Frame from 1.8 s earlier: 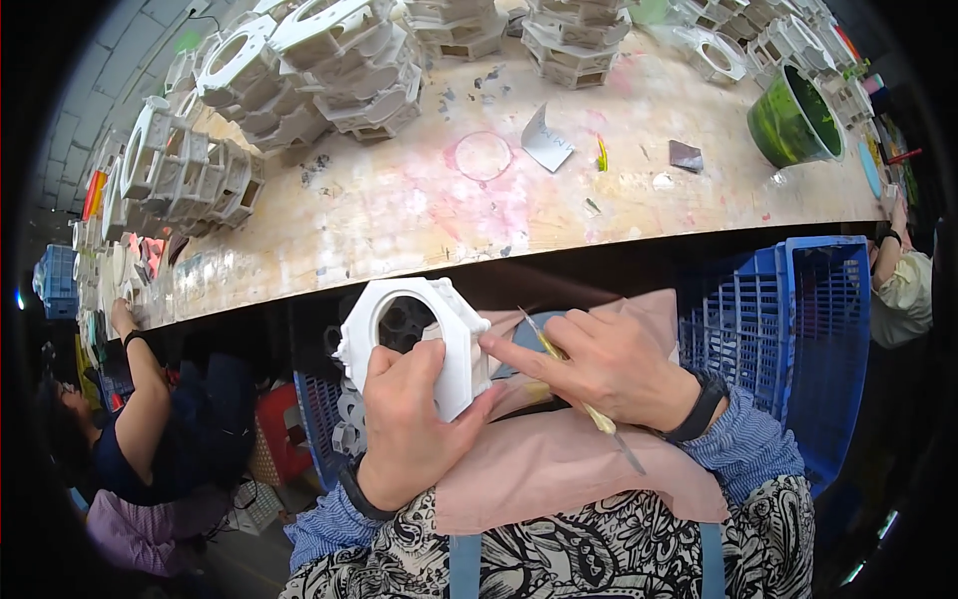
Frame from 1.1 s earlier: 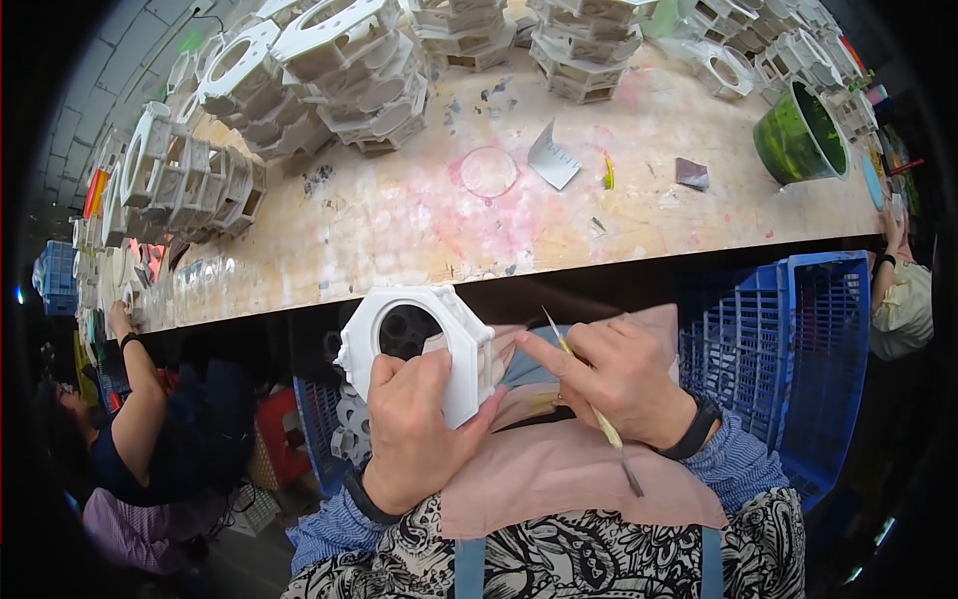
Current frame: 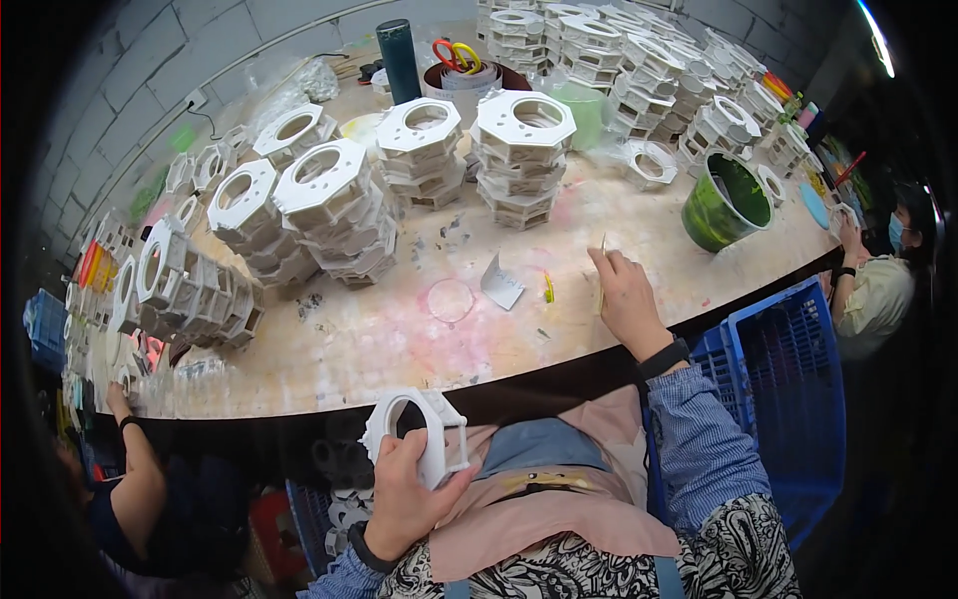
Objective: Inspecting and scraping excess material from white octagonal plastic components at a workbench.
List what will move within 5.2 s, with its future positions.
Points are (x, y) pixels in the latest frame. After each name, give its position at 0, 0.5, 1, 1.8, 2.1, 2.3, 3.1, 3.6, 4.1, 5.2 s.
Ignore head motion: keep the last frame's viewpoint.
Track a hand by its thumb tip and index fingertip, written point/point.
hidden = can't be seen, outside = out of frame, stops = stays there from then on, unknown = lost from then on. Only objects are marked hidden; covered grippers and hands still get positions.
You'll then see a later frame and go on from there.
white octagonal plastic frame: (415, 433) (402, 427) (412, 401) (420, 398) (439, 411) (477, 420) (547, 471) (552, 480) (545, 482) (533, 420)
yellow-handled scraper knife: (602, 288) (551, 284) stops
folded brown sandpaper with gray backing: (501, 286) (489, 265) (495, 283) (475, 315) (510, 395) (563, 421) (615, 468) (619, 469) (618, 465) (532, 464)
left hand: (473, 473)/(441, 444) (467, 457)/(438, 430) (467, 436)/(447, 413) (470, 437)/(454, 411) (488, 455)/(474, 428) (518, 479)/(514, 439) (552, 513)/(553, 507) (549, 515)/(478, 440) (540, 521)/(540, 454) (534, 476)/(512, 409)
right hand: (607, 283)/(594, 261) (481, 261)/(491, 252) (510, 287)/(507, 262) (466, 309)/(468, 301) (504, 377)/(503, 372) (550, 411)/(543, 387) (586, 474)/(587, 461) (592, 471)/(590, 463) (576, 457)/(578, 441) (525, 447)/(541, 442)

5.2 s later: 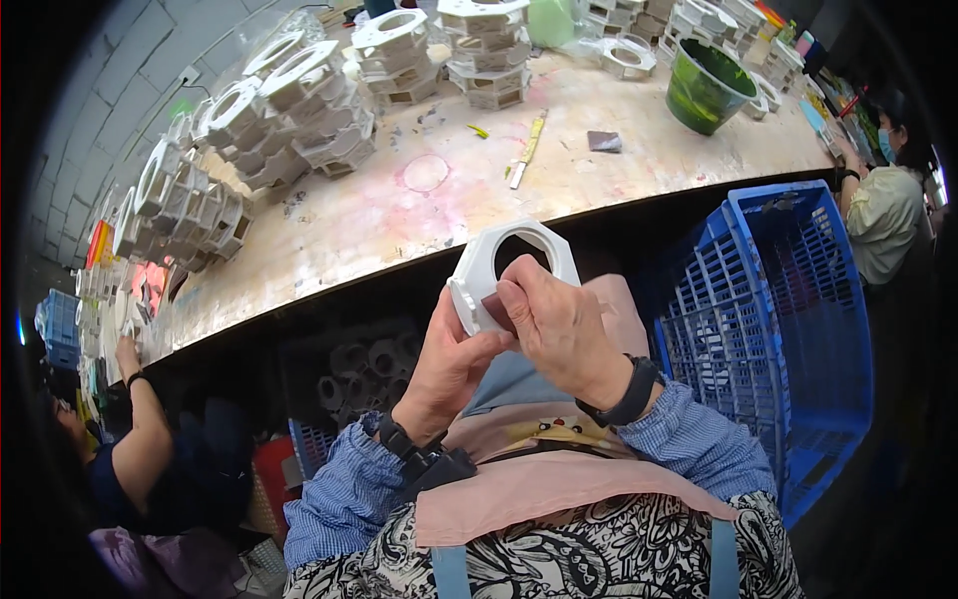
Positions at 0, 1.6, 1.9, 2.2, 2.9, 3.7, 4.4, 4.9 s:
white octagonal plastic frame: (509, 276) (509, 293) (505, 287) (494, 284) (481, 291) (470, 276) (484, 276) (475, 321)
folded brown sandpaper with gray backing: (501, 310) (507, 303) (529, 373) (520, 373) (529, 295) (554, 343) (587, 310) (581, 313)
left hand: (511, 340)/(488, 271) (495, 358)/(510, 286) (471, 352)/(485, 273) (460, 342)/(476, 268) (461, 354)/(466, 278) (427, 337)/(442, 279) (369, 301)/(459, 287) (429, 367)/(467, 324)
right hand: (494, 295)/(515, 291) (505, 303)/(514, 294) (521, 348)/(522, 334) (511, 349)/(512, 333) (528, 267)/(527, 260) (520, 305)/(507, 294) (549, 286)/(523, 270) (542, 305)/(512, 283)

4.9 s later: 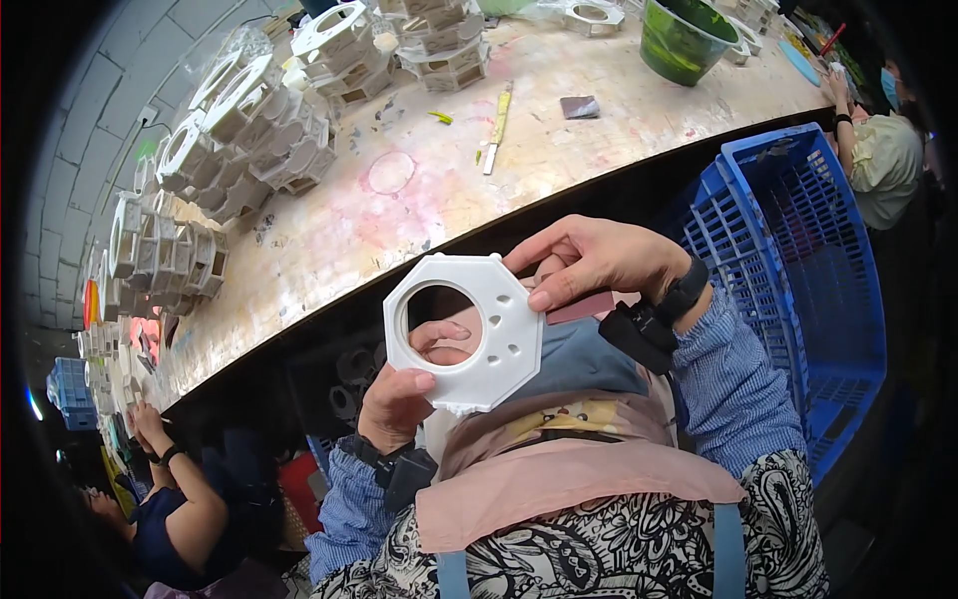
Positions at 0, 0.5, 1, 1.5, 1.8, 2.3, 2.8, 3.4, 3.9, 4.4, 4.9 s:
white octagonal plastic frame: (464, 331) (466, 325) (452, 302) (426, 250) (425, 247) (427, 245) stops
folded brown sandpaper with gray backing: (578, 307) (578, 329) (559, 297) (480, 198) (466, 210) (458, 206) hidden hidden hidden hidden hidden
left hand: (423, 387)/(459, 331) (440, 380)/(469, 328) (433, 339)/(453, 295) (426, 275)/(432, 258) (423, 266)/(433, 256) (433, 260)/(444, 253) (429, 255)/(439, 247) stops
right hand: (533, 308)/(498, 282) (534, 314)/(505, 295) (520, 286)/(486, 264) (460, 176)/(467, 176) (449, 204)/(468, 193) (450, 189)/(462, 184) (448, 197)/(437, 178) (453, 203)/(444, 183) (441, 176)/(439, 166) (437, 177)/(437, 164) (448, 195)/(449, 182)

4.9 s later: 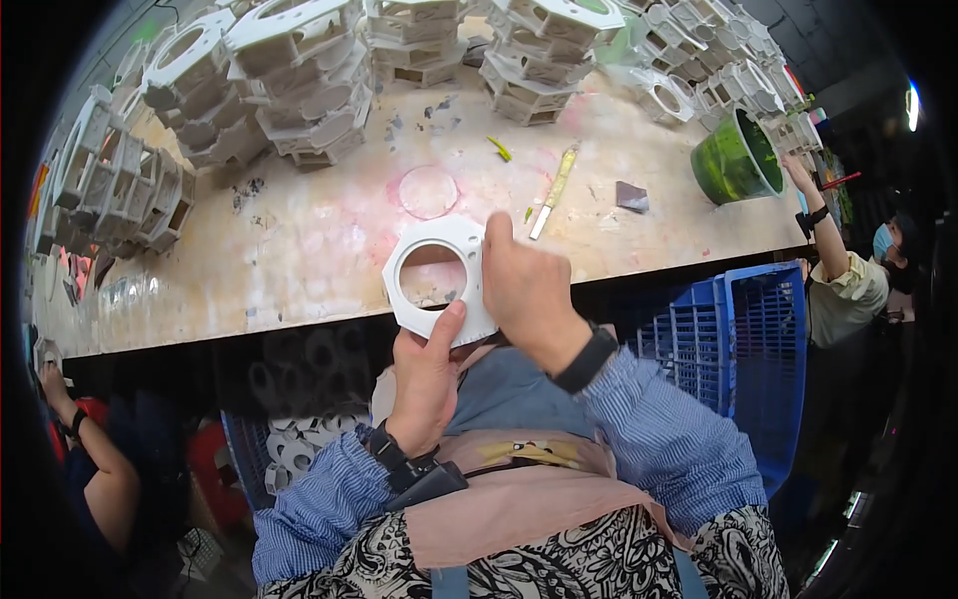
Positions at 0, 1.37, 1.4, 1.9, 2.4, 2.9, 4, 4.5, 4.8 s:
white octagonal plastic frame: (443, 280) (444, 281) (440, 282) (445, 282) (444, 282) (444, 279) (437, 287) (406, 308) (389, 292)
folded brown sandpaper with gray backing: hidden hidden hidden hidden hidden hidden hidden (572, 268) (570, 309)
left hand: (458, 303)/(457, 290) (455, 305)/(455, 291) (454, 307)/(453, 292) (454, 304)/(453, 288) (452, 305)/(452, 290) (457, 303)/(457, 290) (438, 313)/(434, 293) (359, 348)/(384, 326) (400, 351)/(385, 323)
right hand: (486, 242)/(494, 230) (485, 228)/(496, 224) (484, 236)/(494, 230) (493, 230)/(504, 223) (508, 219)/(515, 217) (473, 200)/(485, 192) (501, 190)/(511, 180) (572, 243)/(583, 239) (568, 283)/(565, 261)

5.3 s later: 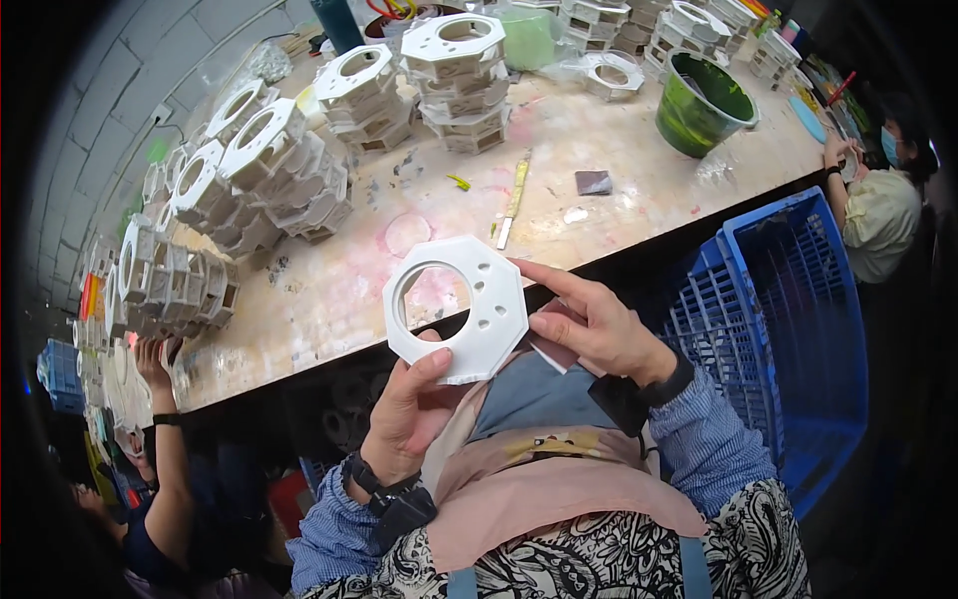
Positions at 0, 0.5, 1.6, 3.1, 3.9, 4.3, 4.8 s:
white octagonal plastic frame: (455, 310) (468, 331) (427, 316) (426, 318) (420, 321) stops
folded brown sandpaper with gray backing: (555, 347) (573, 340) (460, 270) hidden (452, 272) hidden hidden
left hand: (446, 354)/(456, 314) (490, 408)/(478, 380) (453, 351)/(446, 319) (450, 345)/(447, 317) (417, 343)/(427, 327) (401, 338)/(411, 325) (405, 340)/(416, 323)
right hand: (534, 317)/(514, 258) (546, 321)/(508, 272) (454, 246)/(457, 240) (435, 243)/(431, 227) (437, 253)/(446, 249) (427, 272)/(434, 257) (423, 273)/(424, 262)

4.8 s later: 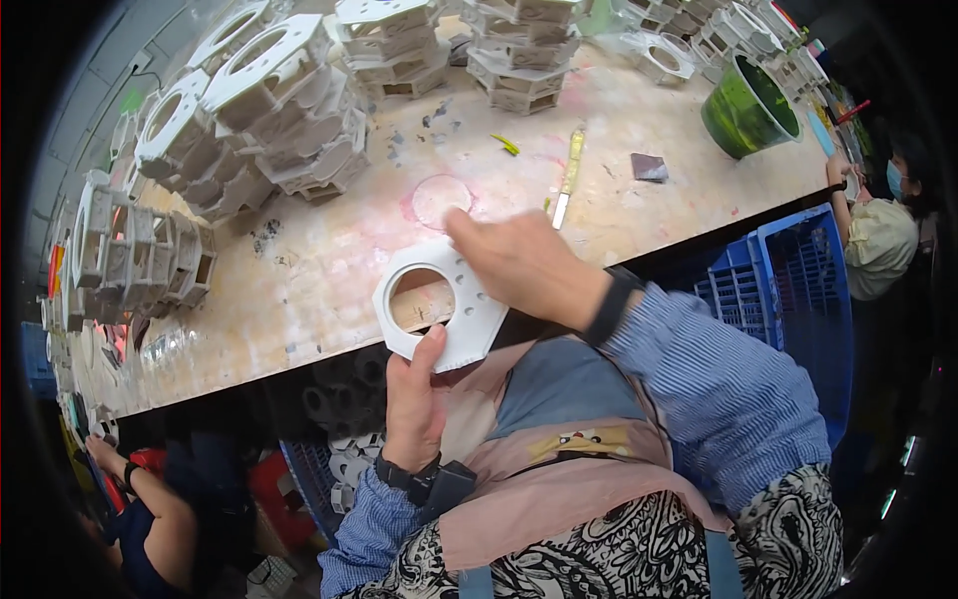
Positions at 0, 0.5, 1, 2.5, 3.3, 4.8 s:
white octagonal plastic frame: (440, 304) (440, 303) (440, 301) (455, 332) (481, 365) (513, 330)
folded brown sandpaper with gray backing: hidden hidden hidden (601, 351) (564, 424) hidden
right hand: (461, 249)/(465, 236) (452, 230)/(465, 218) (494, 210)/(502, 199) (559, 381)/(535, 316) (559, 390)/(518, 383) (603, 260)/(615, 269)

